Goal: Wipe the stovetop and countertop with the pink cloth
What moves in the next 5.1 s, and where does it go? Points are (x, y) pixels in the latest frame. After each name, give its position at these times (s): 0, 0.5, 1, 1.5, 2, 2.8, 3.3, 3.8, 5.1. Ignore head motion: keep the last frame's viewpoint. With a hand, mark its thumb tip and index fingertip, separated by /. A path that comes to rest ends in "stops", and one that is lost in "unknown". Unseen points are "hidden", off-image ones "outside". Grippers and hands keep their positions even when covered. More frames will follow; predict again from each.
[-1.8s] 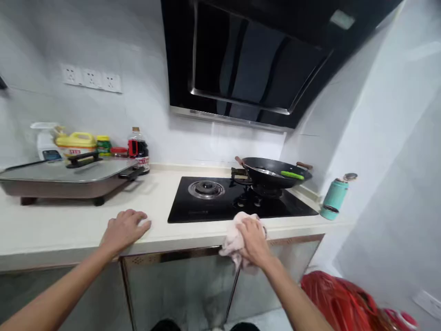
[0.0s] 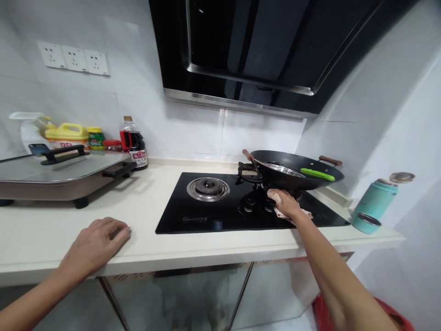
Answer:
pink cloth: (281, 205) (277, 231) (263, 224) (249, 234) (288, 235) (267, 231) (283, 238) (302, 230) (184, 224)
right hand: (277, 202)/(273, 191) (274, 230)/(270, 215) (259, 208)/(260, 199) (246, 229)/(245, 213) (286, 225)/(286, 218) (260, 232)/(256, 219) (281, 239)/(281, 219) (302, 232)/(303, 223) (171, 222)/(182, 204)

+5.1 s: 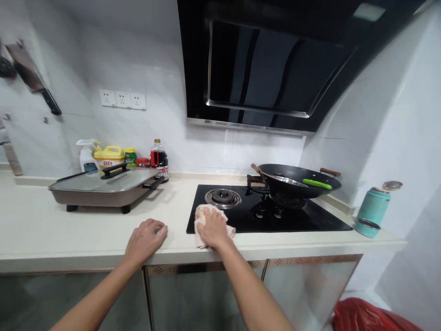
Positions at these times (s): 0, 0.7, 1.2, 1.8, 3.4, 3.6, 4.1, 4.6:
pink cloth: (208, 225) (231, 226) (252, 206) (260, 199) (233, 217) (242, 214) (250, 192) (259, 205)
left hand: (164, 227)/(164, 230) (229, 229)/(229, 210) (254, 207)/(256, 199) (262, 200)/(261, 193) (232, 219)/(236, 211) (243, 214)/(247, 206) (258, 191)/(253, 190) (262, 208)/(264, 209)
right hand: (198, 223)/(205, 209) (302, 225)/(303, 221) (302, 226)/(302, 222) (303, 229)/(304, 224) (302, 228)/(303, 224) stops

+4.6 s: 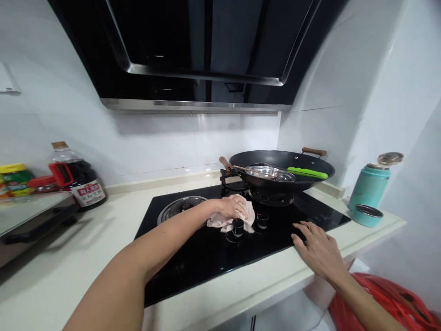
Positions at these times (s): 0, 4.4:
pink cloth: (236, 214) outside
left hand: (240, 219)/(244, 218) outside
right hand: (295, 234)/(293, 226) (237, 253)/(233, 249)

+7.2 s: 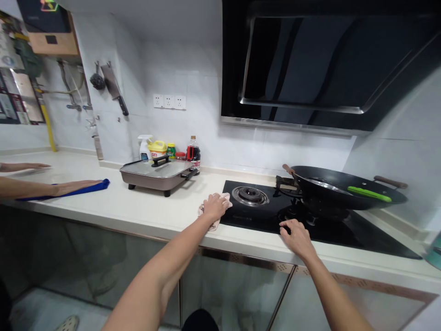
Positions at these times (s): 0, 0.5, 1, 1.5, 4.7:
pink cloth: (215, 210) (264, 233) (210, 223) (220, 216) (212, 200)
left hand: (228, 202)/(226, 204) (286, 244)/(285, 240) (218, 230)/(223, 226) (230, 214)/(231, 211) (224, 194)/(222, 194)
right hand: (283, 229)/(280, 227) (289, 228)/(285, 231) (288, 233)/(283, 231) (283, 233)/(282, 232) (287, 248)/(283, 232)

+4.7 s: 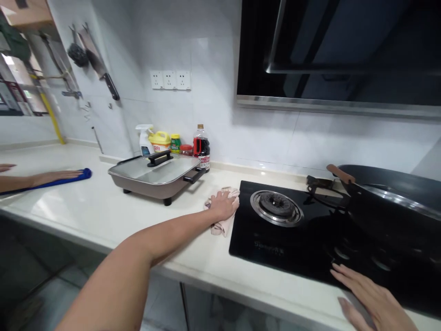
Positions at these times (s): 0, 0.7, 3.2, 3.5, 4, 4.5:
pink cloth: (224, 210) (222, 313) (161, 241) (204, 263) (227, 285) (301, 316)
left hand: (240, 203)/(236, 200) (242, 298)/(248, 289) (174, 221)/(178, 216) (219, 242)/(220, 236) (253, 279)/(249, 261) outside/(321, 278)
right hand: (342, 304)/(332, 274) (353, 304)/(340, 278) outside/(358, 305) outside/(362, 314) outside/(353, 306) outside/(323, 303)

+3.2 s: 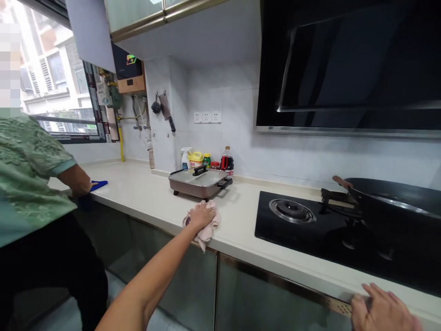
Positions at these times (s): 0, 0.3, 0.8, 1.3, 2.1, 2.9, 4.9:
pink cloth: (204, 225) (236, 240) (255, 253) (310, 271) (259, 253) (440, 316) (302, 243)
left hand: (214, 211)/(215, 210) (248, 225)/(247, 224) (275, 248)/(271, 239) (322, 295)/(326, 250) (236, 217)/(234, 217) (232, 215)/(228, 221) (231, 215)/(229, 224)
right hand: (359, 299)/(362, 278) (362, 301)/(364, 282) (355, 295)/(358, 280) (330, 283)/(325, 260) (247, 258)/(245, 233) (426, 302)/(410, 276) (307, 211)/(301, 207)

